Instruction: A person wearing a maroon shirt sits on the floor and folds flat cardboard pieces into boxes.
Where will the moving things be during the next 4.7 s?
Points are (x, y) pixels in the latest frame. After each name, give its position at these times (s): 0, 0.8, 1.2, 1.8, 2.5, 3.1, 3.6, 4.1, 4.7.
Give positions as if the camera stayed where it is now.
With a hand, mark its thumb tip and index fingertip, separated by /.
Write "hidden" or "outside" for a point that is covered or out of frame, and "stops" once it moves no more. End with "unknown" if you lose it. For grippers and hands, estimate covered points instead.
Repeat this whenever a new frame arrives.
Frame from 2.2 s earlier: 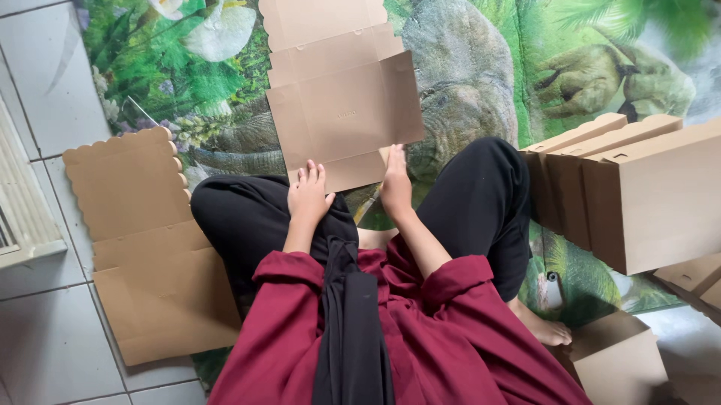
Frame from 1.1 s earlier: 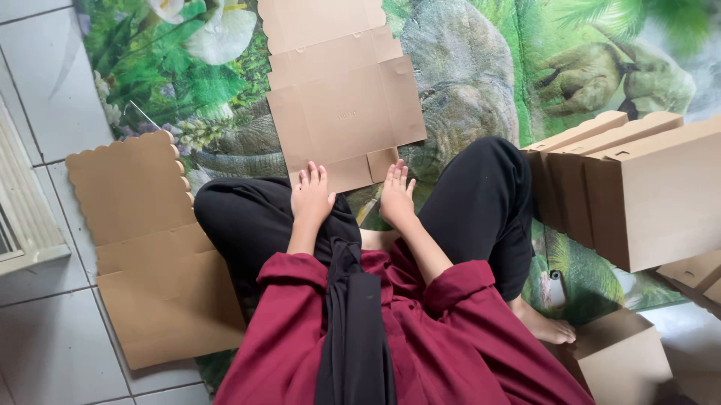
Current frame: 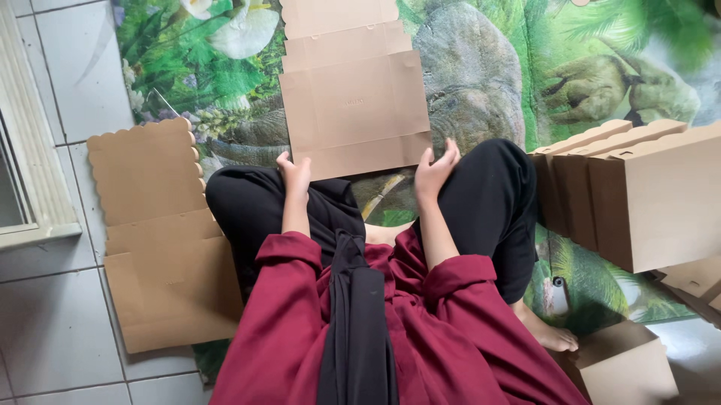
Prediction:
flat brown cardboard box blank with scalloped edge: (349, 63) (352, 78) (352, 83) stops
left hand: (308, 160)/(286, 153) (362, 203)/(352, 201) (342, 175)/(344, 180) (348, 180)/(347, 180) (346, 184)/(346, 188) (346, 183)/(342, 190) (344, 183)/(339, 188) (343, 180)/(341, 184) (344, 178)/(342, 178)
right hand: (431, 151)/(449, 139) (369, 210)/(354, 174) (363, 211)/(354, 184) (358, 202)/(360, 195) (357, 203)/(350, 192) (353, 204)/(350, 196) (356, 212)/(348, 192) (358, 213)/(354, 182) (367, 208)/(354, 180)

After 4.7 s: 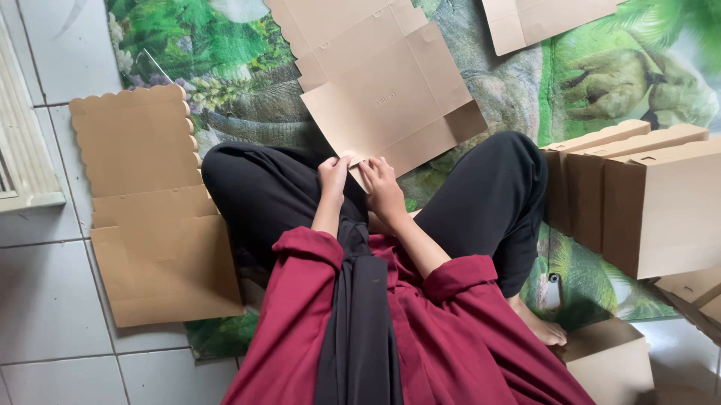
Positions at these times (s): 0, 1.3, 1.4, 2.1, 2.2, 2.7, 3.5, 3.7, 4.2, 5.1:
flat brown cardboard box blank with scalloped edge: (363, 58) (352, 59) (352, 60) (348, 57) (349, 57) (346, 60) (348, 51) (348, 53) (347, 56) (331, 44)
left hand: (350, 160)/(347, 159) (355, 161)/(351, 166) (355, 160)/(351, 165) (348, 157)/(344, 160) (348, 158)/(344, 163) (357, 168)/(351, 143) (387, 175)/(394, 159) (377, 173)/(394, 160) (413, 157)/(379, 124) (324, 142)/(334, 129)
right hand: (373, 194)/(361, 163) (367, 189)/(367, 164) (366, 189)/(367, 164) (375, 178)/(374, 177) (382, 166)/(383, 167) (395, 160)/(410, 159) (406, 187)/(397, 173) (399, 185)/(394, 172) (432, 169)/(417, 156) (409, 132)/(385, 120)

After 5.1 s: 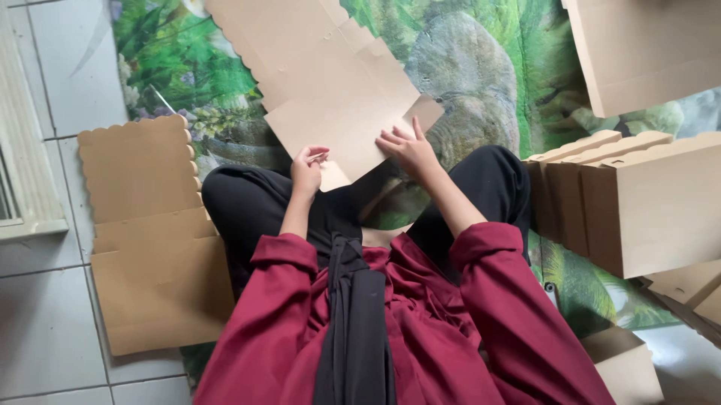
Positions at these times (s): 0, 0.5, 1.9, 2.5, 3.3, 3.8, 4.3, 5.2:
flat brown cardboard box blank with scalloped edge: (321, 72) (350, 73) (343, 72) (346, 75) (346, 75) (344, 75) (340, 72) (317, 83)
left hand: (317, 161)/(327, 149) (364, 186)/(366, 174) (383, 158)/(389, 141) (389, 185)/(385, 150) (385, 191)/(365, 159) (364, 158)/(363, 148) (237, 184)/(253, 203) (236, 177)/(251, 200)
right hand: (397, 149)/(374, 139) (401, 171)/(394, 168) (404, 138)/(413, 113) (401, 168)/(390, 146) (401, 176)/(392, 145) (400, 165)/(390, 143) (319, 157)/(327, 161) (422, 127)/(414, 146)

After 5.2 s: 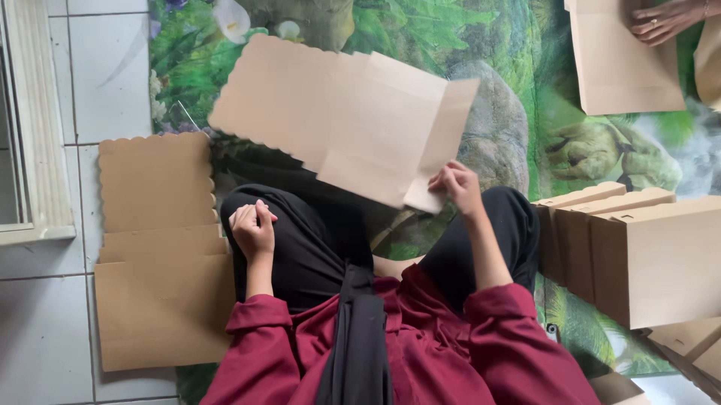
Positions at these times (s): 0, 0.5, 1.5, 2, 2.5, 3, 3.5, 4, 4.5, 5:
flat brown cardboard box blank with scalloped edge: (346, 119) (349, 106) (347, 124) (350, 139) stops
left hand: (258, 202)/(270, 225) (259, 200)/(272, 223) (261, 198)/(273, 219) (384, 209)/(387, 194) (392, 207)/(388, 175) (389, 202)/(387, 175) (389, 201)/(388, 172) (384, 202)/(383, 172) (378, 202)/(371, 175) (360, 182)/(361, 169)
right hand: (442, 168)/(433, 185) (408, 170)/(403, 159) (410, 160)/(404, 166) (411, 175)/(424, 167) (407, 170)/(424, 158) (407, 200)/(396, 179) (423, 201)/(414, 178) (429, 209)/(424, 180) (427, 208)/(423, 180) (423, 208)/(422, 180)

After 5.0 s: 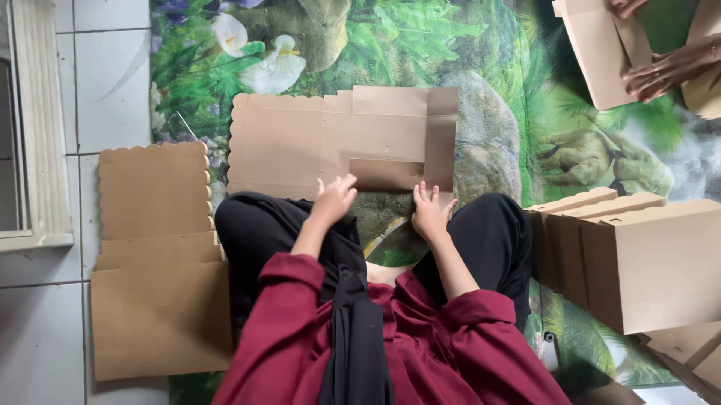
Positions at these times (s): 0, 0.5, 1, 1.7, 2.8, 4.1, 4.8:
flat brown cardboard box blank with scalloped edge: (342, 145) (340, 149) (378, 141) (375, 140) (378, 137) (378, 138) (410, 133)
left hand: (355, 190)/(356, 178) (259, 215)/(268, 231) (260, 211)/(269, 228) (359, 211)/(353, 195) (366, 194)/(374, 177) (367, 204)/(376, 180) (351, 204)/(354, 190)
right hand: (418, 216)/(417, 188) (378, 180)/(378, 178) (426, 192)/(423, 192) (391, 204)/(389, 191) (389, 195)/(380, 176) (397, 198)/(385, 180) (452, 189)/(426, 172)

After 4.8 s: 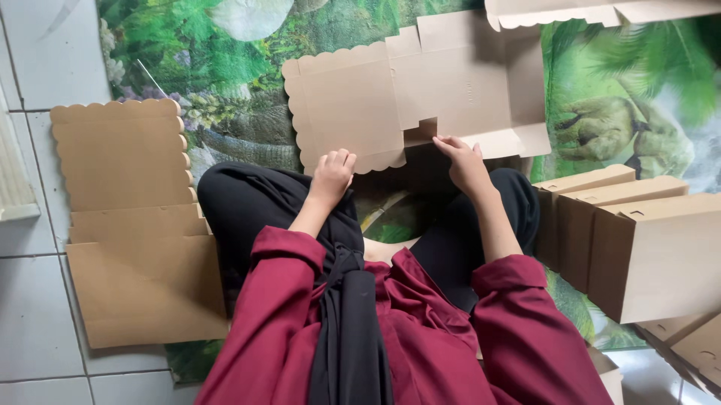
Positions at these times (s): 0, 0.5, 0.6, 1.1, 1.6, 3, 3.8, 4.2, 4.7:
flat brown cardboard box blank with scalloped edge: (416, 96) (420, 95) (420, 95) (422, 95) (423, 95) (423, 93) (420, 91) (426, 125) (325, 96)
left hand: (346, 173)/(350, 160) (344, 155)/(349, 156) (347, 151)/(349, 151) (375, 186)/(376, 147) (373, 184)/(367, 149) (360, 179)/(336, 153) (308, 155)/(305, 150) (334, 217)/(337, 217) (351, 264)/(353, 240)
right hand: (458, 163)/(431, 142) (390, 156)/(388, 152) (388, 152)/(390, 149) (386, 149)/(398, 140) (393, 143)/(397, 133) (395, 180)/(380, 148) (412, 232)/(399, 207) (381, 191)/(411, 188) (398, 150)/(402, 132)

